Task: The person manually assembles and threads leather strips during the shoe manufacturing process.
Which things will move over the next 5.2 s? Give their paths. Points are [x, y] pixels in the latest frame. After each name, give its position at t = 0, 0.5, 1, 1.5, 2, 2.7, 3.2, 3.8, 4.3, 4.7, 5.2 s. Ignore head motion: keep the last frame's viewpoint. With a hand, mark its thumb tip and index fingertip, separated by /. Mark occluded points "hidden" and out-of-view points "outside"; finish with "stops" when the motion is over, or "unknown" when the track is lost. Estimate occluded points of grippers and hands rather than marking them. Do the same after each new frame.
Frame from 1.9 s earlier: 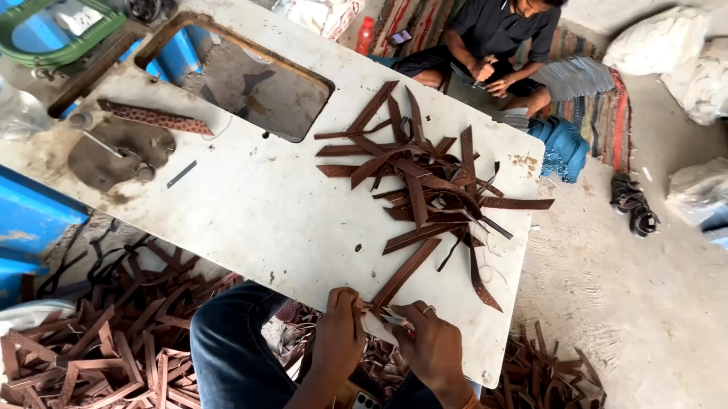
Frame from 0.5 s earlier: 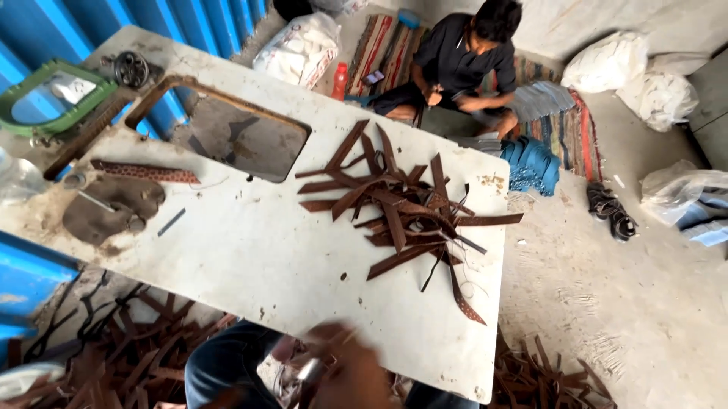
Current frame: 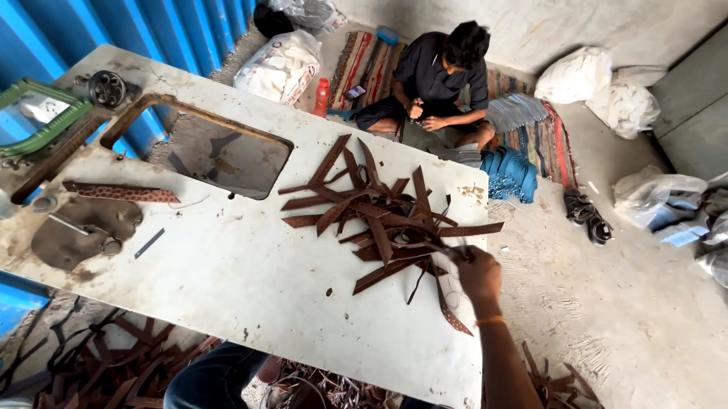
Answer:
small metal thread snips: [457, 253] [438, 278] [416, 307] [391, 339] [383, 325] [375, 342] [367, 347] stops
brown V-shaped leather strap: [438, 247] [377, 319] [346, 355] [341, 335] [346, 334] [344, 330] [350, 328] stops
right hand: [455, 252]/[462, 247] [391, 353]/[381, 334] [384, 363]/[379, 326] [384, 343]/[389, 328] [380, 325]/[385, 318] [361, 345]/[363, 334] [366, 354]/[373, 325] [368, 349]/[364, 339] stops

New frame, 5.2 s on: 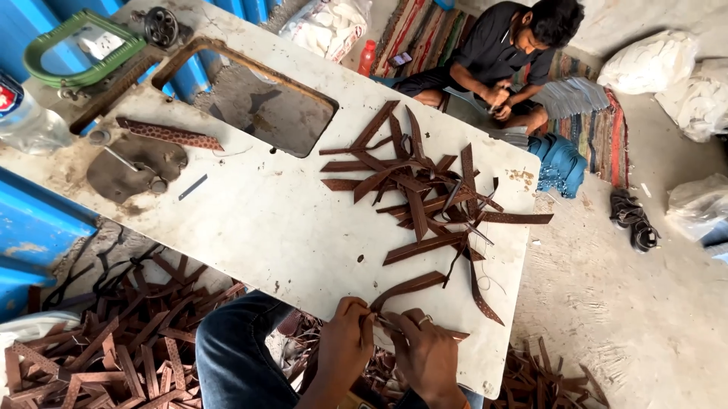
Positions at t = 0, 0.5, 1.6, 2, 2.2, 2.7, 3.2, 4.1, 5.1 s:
left hand: [369, 315]/[365, 318] [375, 324]/[368, 321] [365, 316]/[364, 318] [366, 318]/[364, 319] [367, 320]/[364, 321] [363, 316]/[360, 318] [357, 314]/[356, 319] [355, 313]/[357, 318] [352, 323]/[354, 319]

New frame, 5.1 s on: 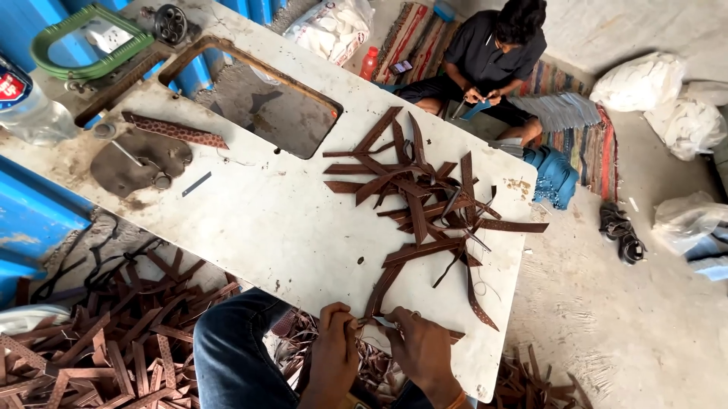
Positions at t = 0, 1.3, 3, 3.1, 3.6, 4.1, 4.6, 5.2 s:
small metal thread snips: [384, 324] [376, 322] hidden hidden hidden hidden hidden [396, 344]
brown V-shaped leather strap: [456, 243] [456, 243] [456, 243] [456, 243] [370, 296] [289, 346] [382, 321] [385, 305]
left hand: [350, 324]/[352, 320] [353, 343]/[354, 326] unknown
right hand: [386, 327]/[391, 320] [383, 320]/[383, 317] [390, 304]/[394, 283] [394, 299]/[399, 278] unknown

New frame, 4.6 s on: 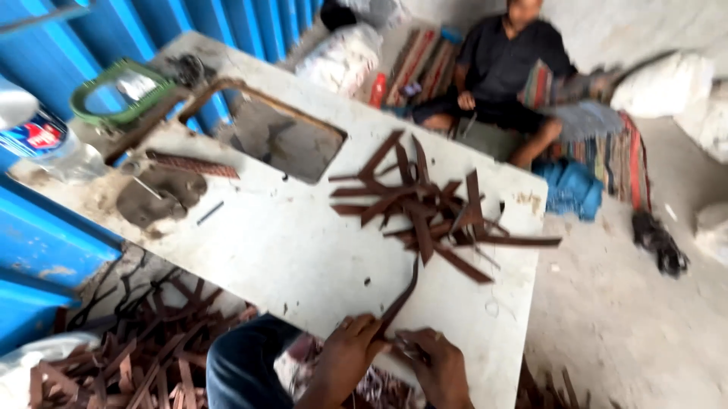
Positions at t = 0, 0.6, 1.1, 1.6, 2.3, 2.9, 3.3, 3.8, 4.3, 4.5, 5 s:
small metal thread snips: hidden [399, 352] [411, 335] [397, 330] [387, 323] [387, 324] [397, 325] [386, 319] [389, 323] stops
brown V-shaped leather strap: [380, 329] [382, 313] [382, 318] [381, 317] [378, 312] [381, 313] [379, 315] stops
left hand: [383, 346]/[379, 325] [378, 331]/[378, 319] [372, 325]/[373, 320] [370, 318]/[373, 316] [370, 318]/[371, 316] [370, 321]/[371, 313] [369, 319]/[367, 315] [363, 317]/[365, 309] [368, 322]/[367, 315] stops
right hand: [410, 345]/[399, 328] [401, 358]/[391, 334] [399, 341]/[405, 316] [400, 336]/[402, 317] [398, 328]/[394, 318] [395, 329]/[393, 318] [401, 325]/[402, 316] [389, 323]/[393, 320] [389, 326]/[395, 319] stops

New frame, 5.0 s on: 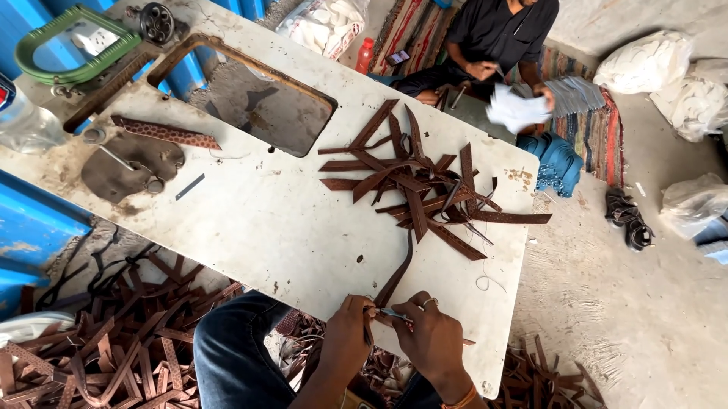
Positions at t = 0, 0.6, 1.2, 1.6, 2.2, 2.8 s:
left hand: [368, 315]/[368, 307] [362, 309]/[363, 305] [360, 312]/[359, 307] [361, 318]/[358, 308] [357, 313]/[352, 307] [351, 310]/[353, 307]

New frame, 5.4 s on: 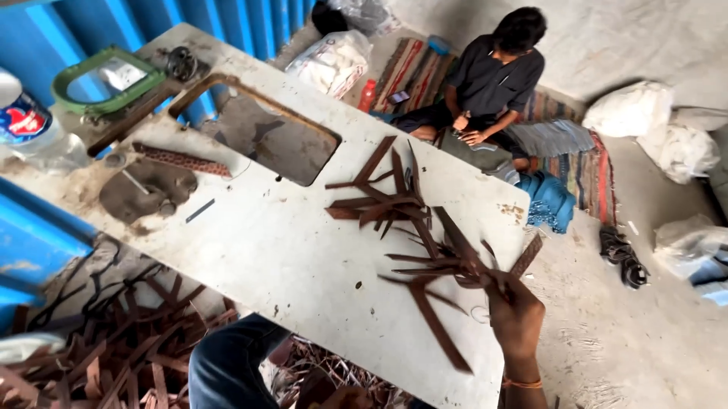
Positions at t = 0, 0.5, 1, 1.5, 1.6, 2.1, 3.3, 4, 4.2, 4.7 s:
small metal thread snips: hidden [538, 300] [447, 306] [464, 265] [472, 277] [416, 350] [393, 349] [392, 348] [392, 346] [395, 342]
brown V-shaped leather strap: [416, 287] [416, 287] [367, 339] [362, 339] [363, 338] [381, 332] stops
bunch of brown leather straps: [472, 264] [481, 279] [431, 284] [428, 261] stops
left hand: [361, 384]/[362, 391] [414, 355]/[416, 336] [369, 364]/[366, 350] [365, 368]/[364, 341] [372, 367]/[369, 339] [370, 352]/[375, 334] [375, 335]/[370, 340] [373, 343]/[371, 336] [372, 347]/[370, 336] [371, 338]/[368, 339]
right hand: [486, 278]/[489, 269] [508, 288]/[500, 284] [456, 278]/[455, 280] [461, 262]/[459, 257] [466, 279]/[470, 268] [408, 346]/[413, 331] [394, 362]/[405, 338] [397, 358]/[396, 339] [397, 353]/[393, 337] [401, 354]/[396, 332]

